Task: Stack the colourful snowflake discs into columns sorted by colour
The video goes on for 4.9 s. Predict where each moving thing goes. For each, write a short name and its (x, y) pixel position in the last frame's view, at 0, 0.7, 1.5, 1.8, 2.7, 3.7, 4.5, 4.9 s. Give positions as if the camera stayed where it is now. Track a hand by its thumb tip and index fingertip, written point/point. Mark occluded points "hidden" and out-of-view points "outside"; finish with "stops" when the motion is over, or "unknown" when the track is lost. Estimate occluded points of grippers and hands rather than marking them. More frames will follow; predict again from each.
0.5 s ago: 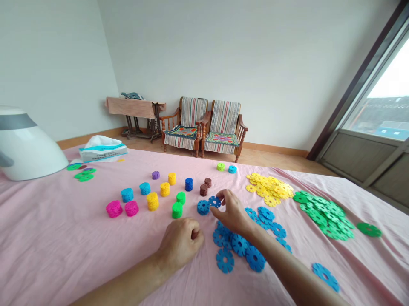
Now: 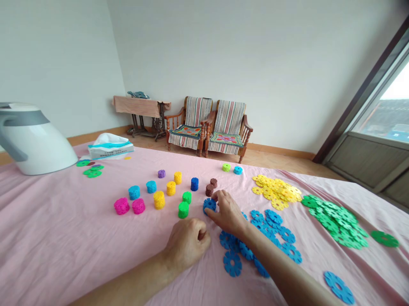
blue snowflake disc: hidden hidden hidden hidden (234, 220) (235, 218) (233, 217) (226, 203)
right hand: (210, 209)/(212, 202) (208, 214)/(206, 198) (238, 217)/(234, 213) (254, 230)/(240, 218) (238, 229)/(232, 217) (239, 229)/(236, 218) (239, 225)/(232, 212) (226, 210)/(227, 201)

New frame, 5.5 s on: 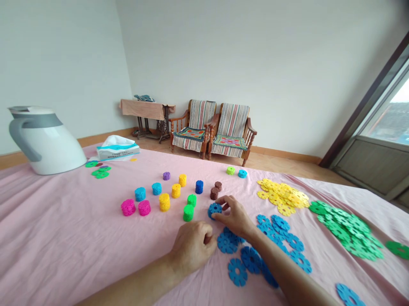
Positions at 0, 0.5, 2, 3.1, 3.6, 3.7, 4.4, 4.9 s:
left hand: (207, 240)/(204, 248) (207, 240)/(203, 247) (215, 215)/(213, 228) (208, 209)/(207, 226) (222, 234)/(219, 232) (226, 249)/(226, 233) (226, 245)/(226, 239) (231, 261)/(230, 246)
right hand: (215, 215)/(216, 205) (215, 216)/(216, 205) (222, 232)/(214, 212) (216, 214)/(217, 204) (238, 205)/(236, 207) (248, 210)/(246, 214) (256, 212)/(253, 217) (257, 214)/(254, 218)

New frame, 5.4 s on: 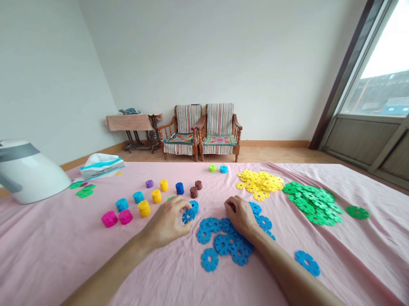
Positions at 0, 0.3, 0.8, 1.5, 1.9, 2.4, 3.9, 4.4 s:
blue snowflake disc: (189, 215) (192, 200) (193, 204) (193, 204) (193, 204) (193, 204) hidden hidden
blue snowflake disc: (204, 235) (204, 235) (204, 235) (204, 235) (204, 235) (204, 234) (193, 205) (193, 205)
left hand: (190, 220)/(193, 213) (192, 204)/(195, 198) (193, 208)/(197, 202) (194, 209)/(198, 202) (204, 230)/(202, 224) (205, 241)/(205, 235) (182, 201)/(188, 184) (184, 227)/(183, 202)
right hand: (230, 205)/(227, 210) (229, 206)/(227, 209) (229, 206)/(226, 210) (229, 207)/(226, 210) (229, 207)/(226, 210) (229, 207)/(226, 210) (228, 205)/(223, 208) (206, 214)/(202, 199)

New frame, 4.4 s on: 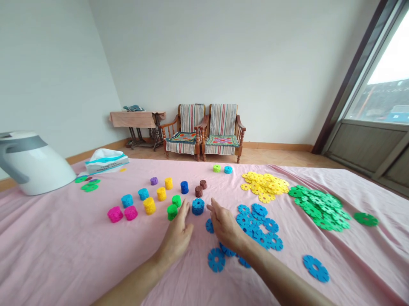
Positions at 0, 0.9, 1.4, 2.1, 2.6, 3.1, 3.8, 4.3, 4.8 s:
blue snowflake disc: hidden hidden (220, 222) (218, 218) (197, 201) stops
blue snowflake disc: hidden hidden (212, 226) (212, 226) (212, 226) (212, 226) (211, 224) (203, 204) (197, 225)
left hand: (189, 226)/(188, 200) (191, 229)/(191, 200) (186, 240)/(198, 242) (187, 242)/(200, 247) stops
right hand: (212, 213)/(208, 198) (205, 215)/(201, 204) (222, 229)/(214, 220) (223, 224)/(217, 215) (197, 207)/(198, 198) (197, 209)/(197, 199) (216, 231)/(208, 222) (208, 210)/(205, 202) (208, 193)/(205, 196)

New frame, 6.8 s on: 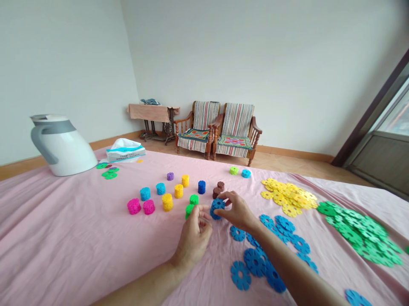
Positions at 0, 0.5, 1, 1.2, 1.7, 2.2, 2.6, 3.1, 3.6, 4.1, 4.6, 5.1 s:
blue snowflake disc: (237, 233) (237, 233) (237, 233) (237, 233) (237, 233) (240, 233) (222, 224) (223, 199) (218, 204) stops
left hand: (209, 225)/(210, 211) (207, 230)/(211, 208) (209, 236)/(212, 203) (209, 237)/(213, 204) (208, 237)/(213, 204) (215, 233)/(221, 227) (225, 225)/(221, 232) (210, 211)/(211, 213) (208, 209)/(209, 204) (211, 213)/(210, 202) (213, 216)/(209, 201) (214, 216)/(210, 201)
right hand: (217, 211)/(218, 200) (234, 204)/(227, 195) (232, 213)/(224, 202) (232, 216)/(221, 207) (233, 215)/(223, 206) (244, 244)/(238, 228) (229, 226)/(223, 219) (222, 208)/(221, 194) (218, 210)/(217, 199) (235, 195)/(227, 200) (234, 206)/(224, 214) (235, 204)/(226, 204)

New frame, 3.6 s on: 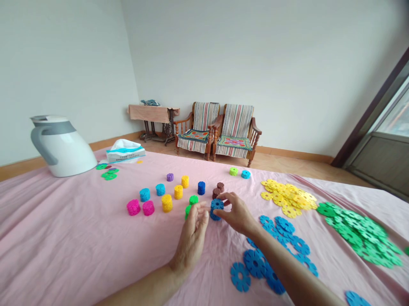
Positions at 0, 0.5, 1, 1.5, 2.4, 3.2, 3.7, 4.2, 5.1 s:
blue snowflake disc: (240, 276) (240, 276) (240, 276) (240, 276) (241, 275) (234, 279) (225, 283) (217, 261) (210, 235)
left hand: (207, 211)/(209, 205) (211, 214)/(210, 203) (213, 217)/(209, 202) (214, 217)/(209, 202) (251, 292)/(247, 264) (232, 298)/(243, 274) (224, 305)/(230, 277) (209, 271)/(224, 260) (208, 242)/(210, 236)
right hand: (217, 211)/(216, 200) (234, 196)/(226, 201) (234, 207)/(224, 215) (234, 205)/(225, 205) (294, 205)/(281, 208) (288, 206)/(278, 210) (288, 208)/(280, 216) (288, 209)/(280, 215) (267, 279)/(254, 261)

